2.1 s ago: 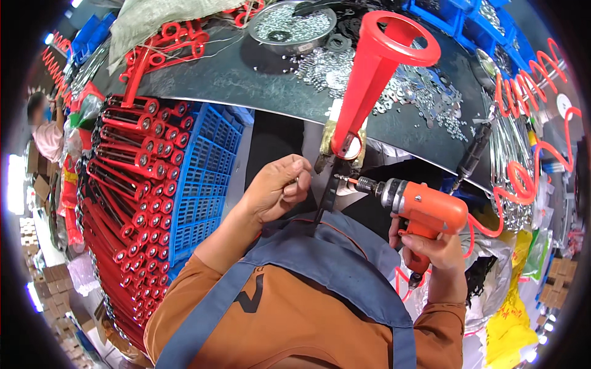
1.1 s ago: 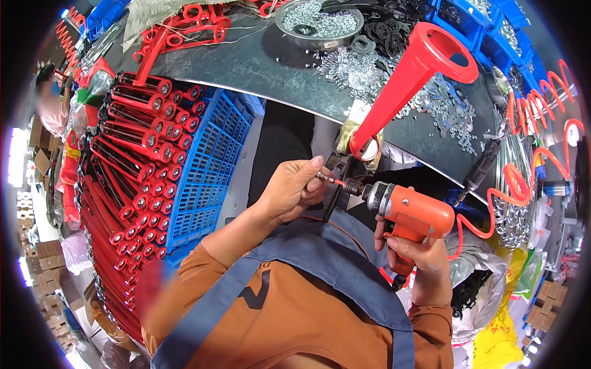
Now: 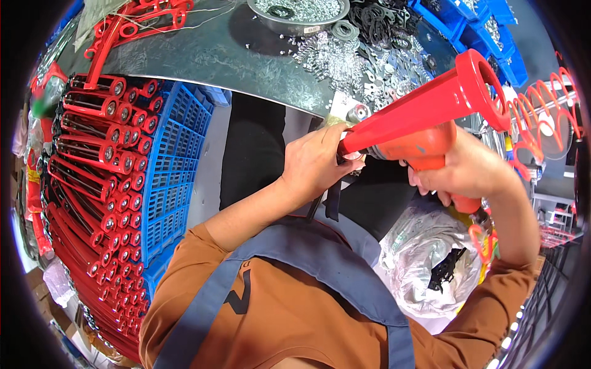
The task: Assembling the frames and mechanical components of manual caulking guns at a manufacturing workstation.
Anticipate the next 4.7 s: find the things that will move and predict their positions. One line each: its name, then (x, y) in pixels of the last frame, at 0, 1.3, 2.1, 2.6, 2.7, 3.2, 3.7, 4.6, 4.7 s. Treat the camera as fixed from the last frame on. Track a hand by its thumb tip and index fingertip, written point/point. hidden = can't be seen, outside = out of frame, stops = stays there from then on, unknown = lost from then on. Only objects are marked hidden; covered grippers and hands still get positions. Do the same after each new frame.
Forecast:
red caulking gun: (397, 118) (384, 111) (261, 108) (383, 98) (384, 97) (382, 94) (380, 95) (363, 105) (363, 104)
orange pistol-grip air screwdriver: (420, 149) hidden (496, 193) stops
black straight air driver: (463, 158) (463, 158) (463, 158) (463, 158) (463, 158) (463, 158) (479, 145) (487, 128) (479, 120)
round metal plunger disc: hidden hidden hidden hidden (441, 97) (418, 87) (393, 81) (347, 82) (345, 83)
left hand: (355, 161)/(348, 129) (371, 140)/(381, 108) (178, 123)/(337, 88) (365, 122)/(368, 110) (367, 123)/(369, 110) (372, 125)/(376, 100) (377, 121)/(379, 105) (360, 118)/(367, 109) (361, 119)/(366, 106)
right hand: (422, 180)/(409, 154) (456, 169)/(460, 160) (379, 146)/(370, 146) (421, 100)/(423, 90) (432, 107)/(439, 94) (424, 106)/(435, 88) (471, 135)/(494, 138) (477, 113)/(485, 115) (468, 108)/(476, 110)

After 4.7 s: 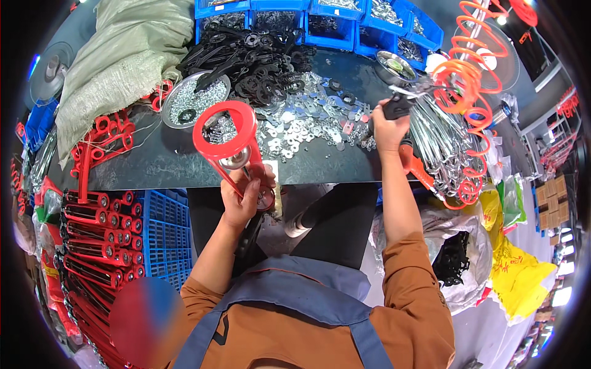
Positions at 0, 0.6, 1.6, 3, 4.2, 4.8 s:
red caulking gun: (242, 169) (247, 162) (267, 149) (167, 202) (74, 342) hidden
black straight air driver: (395, 109) (388, 102) (178, 18) (390, 129) stops
round metal plunger disc: (234, 157) (241, 148) (277, 134) (107, 170) hidden hidden
left hand: (257, 178)/(260, 165) (259, 174)/(261, 164) (270, 169)/(274, 166) (155, 188)/(181, 170) (87, 343)/(88, 353) (83, 325)/(78, 329)
right hand: (378, 105)/(387, 101) (370, 103)/(376, 100) (212, 27)/(207, 2) (272, 248)/(269, 199) (229, 262)/(204, 241) (254, 248)/(247, 238)

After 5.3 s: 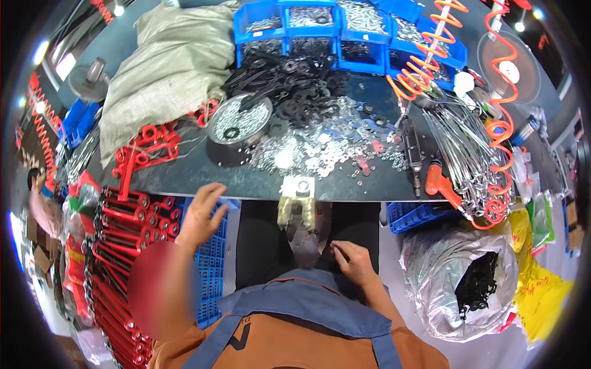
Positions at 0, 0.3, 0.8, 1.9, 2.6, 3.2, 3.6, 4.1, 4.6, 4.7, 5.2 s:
handful of small metal springs: hidden hidden hidden hidden hidden hidden hidden (311, 49) (316, 121) hidden hidden
left hand: (223, 208)/(222, 189) (288, 174)/(298, 156) (354, 96)/(359, 92) (294, 58)/(291, 60) (304, 55)/(300, 45) (307, 72)/(307, 71) (311, 60)/(312, 54) (308, 54)/(308, 43) (315, 138)/(321, 122) (314, 146)/(319, 127) (365, 131)/(370, 109)
right hand: (335, 251)/(334, 244) (363, 232)/(363, 226) (381, 178)/(382, 173) (380, 184)/(379, 177) (377, 185)/(377, 176) (375, 192)/(375, 184) (374, 192)/(374, 182) (375, 185)/(374, 177) stops

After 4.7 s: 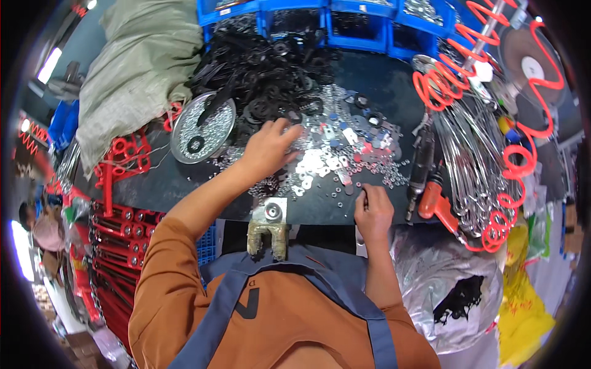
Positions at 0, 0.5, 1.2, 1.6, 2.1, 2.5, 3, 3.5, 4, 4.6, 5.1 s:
black caulking gun handle: hidden hidden hidden hidden hidden hidden hidden (211, 101) (283, 195) (253, 217) (245, 215)
left hand: (294, 153)/(299, 131) (358, 132)/(367, 104) (350, 166)/(363, 144) (383, 105)/(379, 84) (419, 171)/(435, 166) (376, 166)/(391, 167) (257, 78)/(252, 71) (212, 90)/(217, 88) (265, 215)/(252, 188) (256, 219)/(250, 188) (239, 219)/(240, 190)
right hand: (365, 195)/(366, 188) (366, 195)/(367, 188) (359, 193)/(363, 191) (360, 192)/(363, 191) (362, 192)/(365, 188) (365, 193)/(366, 188) (369, 193)/(370, 187) (376, 192)/(375, 186) (284, 230)/(300, 239) (340, 170)/(342, 163) (319, 162)/(320, 153)

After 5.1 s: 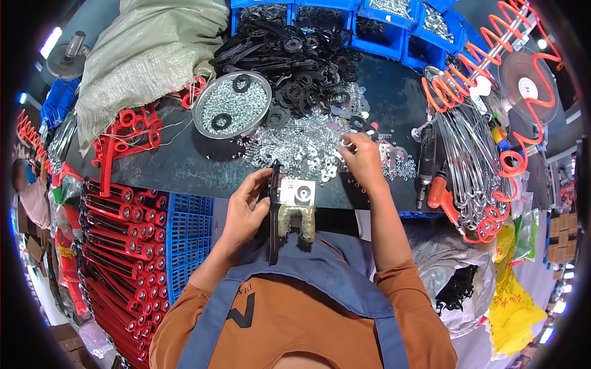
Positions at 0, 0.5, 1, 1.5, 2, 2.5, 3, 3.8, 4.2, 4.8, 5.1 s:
black caulking gun handle: (274, 196) (272, 197) (281, 201) (294, 177) (262, 189) (284, 197) (281, 200) (242, 177) (260, 178) (269, 174) (288, 148)
small coil spring: hidden hidden (339, 155) (311, 173) (272, 171) (296, 179) hidden hidden hidden hidden hidden
flat metal release plate: hidden hidden hidden hidden hidden (323, 190) (291, 187) (241, 157) (260, 161) (271, 169) (296, 141)
hooked steel push rod: hidden hidden hidden hidden hidden hidden hidden hidden hidden (417, 238) (350, 190)
left hand: (268, 199)/(270, 170) (266, 192)/(270, 172) (281, 185)/(281, 169) (305, 188)/(300, 171) (267, 172)/(265, 165) (289, 182)/(286, 174) (286, 183)/(284, 179) (235, 167)/(243, 141) (256, 171)/(261, 145) (270, 169)/(272, 141) (297, 153)/(293, 124)
right hand: (340, 150)/(342, 142) (326, 146)/(324, 132) (342, 157)/(340, 151) (316, 184)/(319, 177) (371, 184)/(375, 175) (338, 198)/(339, 188) (307, 208)/(298, 190) (477, 190)/(477, 192) (477, 191)/(477, 197) (445, 219)/(442, 213) (380, 222)/(377, 197)

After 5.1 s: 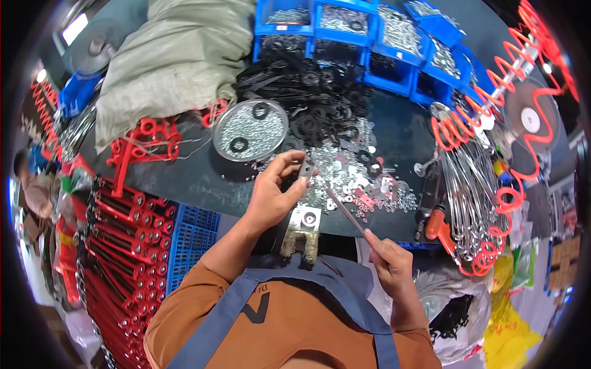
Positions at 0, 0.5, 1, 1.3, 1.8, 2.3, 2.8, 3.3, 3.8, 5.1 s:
black caulking gun handle: (297, 177) (274, 161) (259, 142) (268, 123) (333, 190) (264, 237) (269, 214) (264, 216) (290, 213) (300, 203)
hooked steel push rod: (351, 219) (329, 219) (309, 199) (300, 198) (307, 213) (314, 230) (322, 248) (319, 249) (332, 246) (331, 245)
small metal drive plate: hidden hidden hidden hidden hidden hidden (366, 182) (383, 172) hidden (364, 185)
left hand: (306, 182)/(304, 155) (292, 189)/(298, 156) (280, 172)/(297, 141) (278, 160)/(311, 132) (290, 220)/(308, 183) (252, 268)/(274, 229) (279, 228)/(292, 215) (275, 230)/(292, 215) (295, 228)/(310, 211) (316, 212)/(328, 199)
right hand: (376, 249)/(375, 226) (341, 241)/(338, 218) (326, 234)/(323, 207) (312, 228)/(304, 208) (328, 213)/(333, 207) (290, 255)/(295, 243) (368, 182)/(372, 182) (388, 168)/(386, 173) (399, 215)/(398, 211) (368, 195)/(369, 190)

